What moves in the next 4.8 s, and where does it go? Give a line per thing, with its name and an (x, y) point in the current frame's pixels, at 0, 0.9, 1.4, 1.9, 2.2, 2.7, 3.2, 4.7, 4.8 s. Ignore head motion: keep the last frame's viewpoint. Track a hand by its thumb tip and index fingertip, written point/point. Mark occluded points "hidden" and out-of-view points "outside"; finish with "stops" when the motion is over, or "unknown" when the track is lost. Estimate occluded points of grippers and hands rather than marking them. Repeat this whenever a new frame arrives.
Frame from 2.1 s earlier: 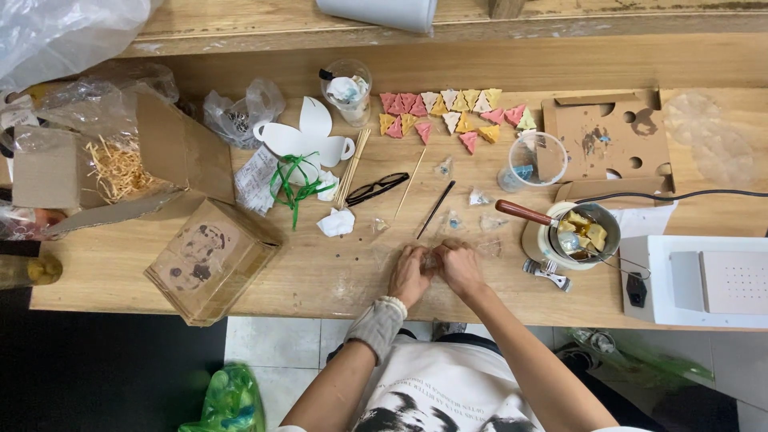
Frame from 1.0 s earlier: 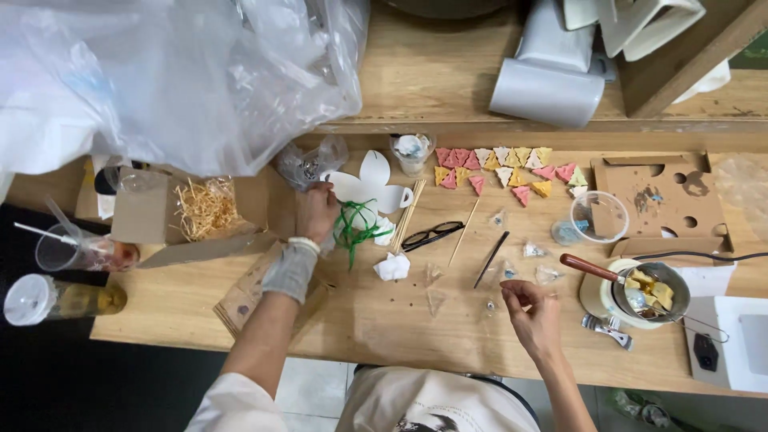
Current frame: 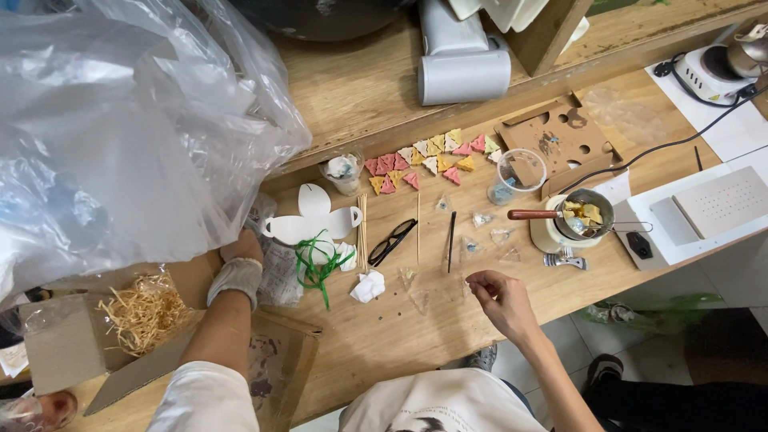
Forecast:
clear triangular mold: (407, 278) (407, 278) (407, 278) (407, 278) (407, 278) (407, 278) (407, 278) (420, 268) (441, 270)
short white candle wick: hidden hidden (513, 250) (554, 255) (565, 263) (546, 267) (547, 263) (567, 257) (559, 260)
small round metal wick tab: hidden hidden hidden (553, 257) (555, 266) (538, 263) hidden (559, 261) (550, 264)
left hand: (240, 227)/(236, 215) (307, 255)/(306, 253) (508, 250)/(502, 241) (556, 263)/(551, 267) (559, 274)/(552, 274) (551, 270)/(542, 253) (553, 269)/(549, 251) (430, 278)/(418, 265) (451, 271)/(437, 252)
right hand: (474, 285)/(471, 281) (481, 281)/(477, 276) (512, 268)/(501, 249) (563, 257)/(555, 247) (568, 269)/(561, 256) (550, 268)/(540, 264) (547, 266)/(541, 263) (572, 262)/(565, 255) (562, 266)/(556, 260)

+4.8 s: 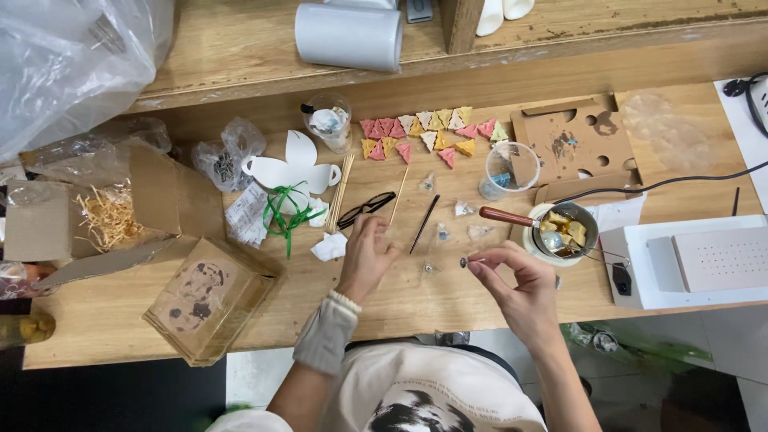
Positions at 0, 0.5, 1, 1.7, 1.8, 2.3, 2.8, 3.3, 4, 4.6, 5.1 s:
metal spoon with wire handle: (576, 248) (576, 248) (576, 248) (576, 248) (576, 248) (576, 248) (576, 248) (581, 248) (627, 240) (649, 245) (670, 257)
clear triangular mold: (382, 242) (406, 250) (410, 246) (419, 241) (420, 241) (445, 276) (483, 285) (509, 273) (550, 238) (570, 234) (583, 236)
short white candle wick: (473, 260) (418, 245) (418, 241) (431, 237) (432, 238) (452, 268) (480, 269) (505, 270) hidden hidden hidden
small round metal wick tab: (463, 262) (413, 245) (413, 243) (424, 238) (426, 240) (454, 280) hidden hidden hidden hidden hidden
left hand: (391, 246)/(382, 224) (430, 263)/(419, 209) (428, 256)/(415, 207) (437, 252)/(415, 204) (438, 253)/(418, 205) (457, 292)/(460, 254) (502, 310)/(508, 278) (519, 291)/(521, 254) (560, 257)/(558, 222) (588, 250)/(590, 208) (596, 254)/(609, 213)
right hand: (473, 267)/(471, 260) (422, 255)/(423, 242) (421, 253)/(422, 240) (441, 251)/(441, 230) (440, 250)/(440, 232) (500, 244)/(504, 237) (604, 264)/(620, 269) (592, 250)/(593, 241) (686, 259)/(675, 249) (675, 272)/(686, 260) (688, 288)/(704, 276)

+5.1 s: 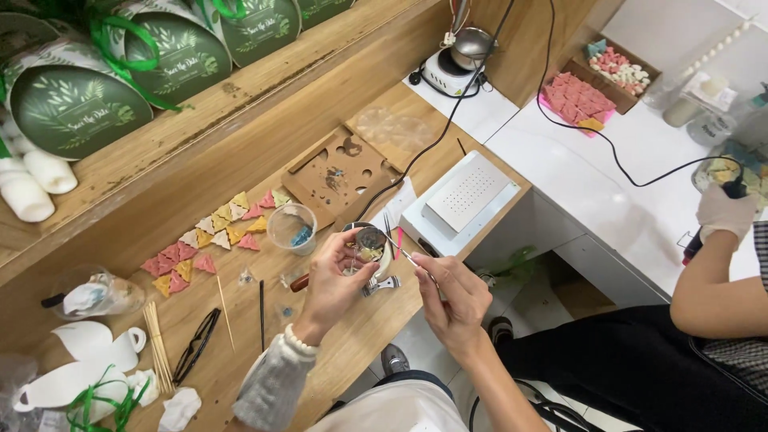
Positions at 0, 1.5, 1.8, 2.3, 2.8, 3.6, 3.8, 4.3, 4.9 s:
metal spoon with wire handle: (397, 250) hidden hidden (375, 261) stops
clear triangular mold: (358, 259) (341, 318) (340, 334) (298, 320) (293, 325) (250, 343) (204, 381) (246, 364) hidden
clear triangular mold: (293, 353) (293, 353) (293, 353) (293, 353) (293, 353) (293, 353) (293, 353) (293, 353) (320, 351)
short white candle wick: hidden (335, 283) (341, 313) (308, 312) (301, 311) (252, 341) (207, 379) (246, 362) hidden
small round metal wick tab: hidden hidden hidden (304, 313) (282, 325) (252, 342) (208, 380) (247, 364) hidden
left hand: (377, 265)/(367, 228) (348, 340)/(337, 294) (345, 364)/(339, 317) (316, 320)/(286, 286) (309, 317)/(273, 292) (266, 350)/(234, 328) (221, 382)/(190, 365) (249, 371)/(232, 352) (322, 367)/(315, 340)
right hand: (417, 267)/(416, 254) (337, 281)/(324, 278) (338, 297)/(331, 296) (303, 317)/(301, 306) (294, 316)/(298, 309) (325, 309)/(316, 298) (321, 306)/(317, 296) (337, 319)/(335, 308) (370, 346)/(370, 340)

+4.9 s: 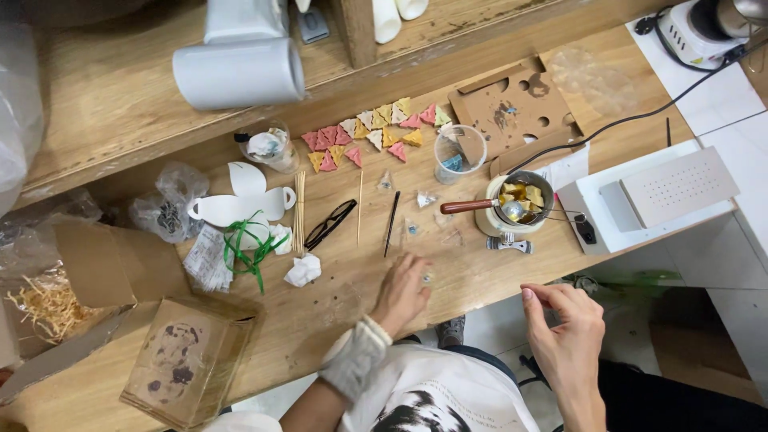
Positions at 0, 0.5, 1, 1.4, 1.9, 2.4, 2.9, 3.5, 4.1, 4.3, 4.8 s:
metal spoon with wire handle: (538, 214) (538, 214) (538, 214) (538, 214) (538, 214) (548, 214) (560, 215) (568, 205) (585, 189) (595, 173) (616, 168)
thin black stick: (391, 223) (391, 223) (379, 217) (320, 204) (328, 213) stops
clear triangular mold with blue bit: (385, 181) (385, 181) (385, 181) (385, 181) (388, 184) (410, 231) (502, 256) (516, 212) (514, 191) (530, 189) (541, 188)
clear triangular mold: (427, 277) (452, 279) stops
left hand: (427, 291)/(427, 266) (431, 256)/(417, 237) (375, 250)/(366, 236) (357, 228)/(347, 228) (395, 194)/(380, 177) (414, 239)/(398, 218) (491, 273)/(467, 244) (506, 231)/(498, 200) (500, 207)/(498, 171) (516, 206)/(514, 167) (528, 204)/(524, 164)
right hand: (526, 291)/(527, 286) (570, 302)/(571, 298) (569, 298)/(570, 295) (553, 293)/(560, 288) (548, 292)/(558, 284) (559, 219)/(564, 209) (551, 218)/(547, 205) (585, 196)/(575, 194) (602, 185)/(592, 183) (616, 174)/(607, 171) (617, 187)/(620, 175)

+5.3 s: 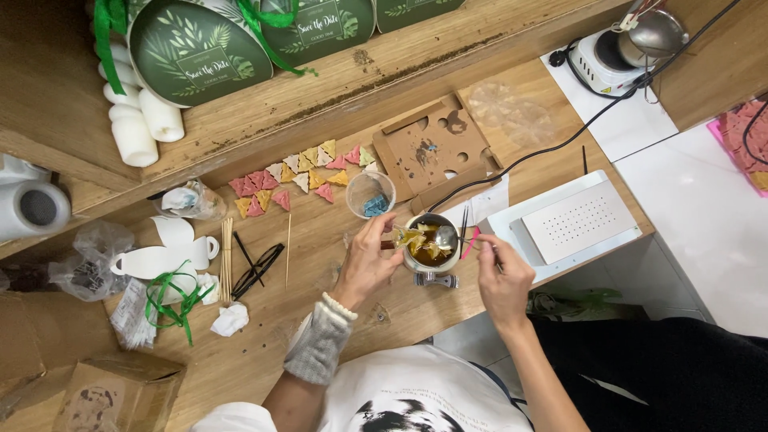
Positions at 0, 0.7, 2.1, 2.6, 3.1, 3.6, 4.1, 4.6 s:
metal spoon with wire handle: (463, 240) (454, 247) (442, 254) (456, 247) (450, 229) (470, 229) (441, 252) (468, 230)
right hand: (484, 244)/(480, 236) (483, 241)/(476, 237) (448, 261)/(446, 251) (485, 240)/(477, 236) (472, 236)/(468, 225) (505, 236)/(497, 227) (450, 262)/(448, 250) (503, 230)/(494, 225)

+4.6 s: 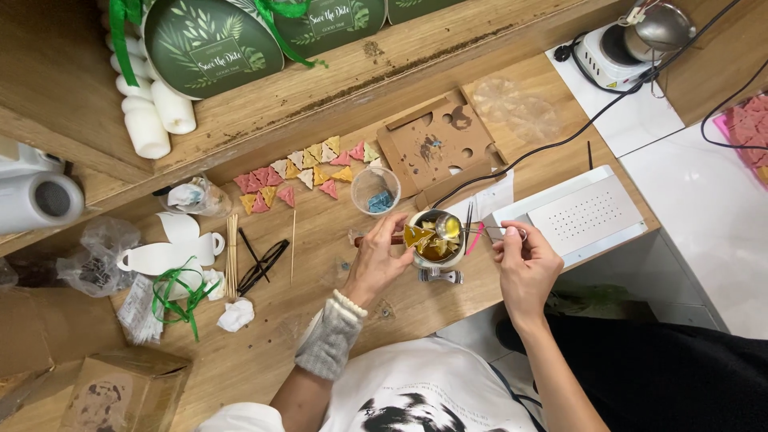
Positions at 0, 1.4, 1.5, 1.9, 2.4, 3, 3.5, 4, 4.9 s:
metal spoon with wire handle: (475, 228) (460, 241) (460, 240) (464, 243) (465, 242) (448, 251) (452, 252) (467, 226) (466, 232)
clear triangular mold with blue bit: (415, 235) (312, 226) (311, 226) (311, 213) (316, 208) stops
clear triangular mold with blue bit: hidden (341, 265) (341, 265) (341, 265) (341, 265) (317, 253) (373, 240) (417, 236) (417, 234)
left hand: (414, 249)/(406, 214) (319, 239)/(302, 217) (319, 239)/(303, 217) (322, 223)/(304, 206) (349, 268)/(330, 242) (329, 262)/(304, 244) (381, 253)/(362, 220) (419, 250)/(409, 202) (421, 251)/(411, 201)
right hand: (510, 228)/(501, 224) (502, 240)/(492, 237) (501, 240)/(491, 237) (505, 242)/(497, 240) (504, 242)/(496, 239) (459, 255)/(456, 244) (473, 247)/(468, 241) (502, 223)/(493, 219) (491, 237)/(487, 228)

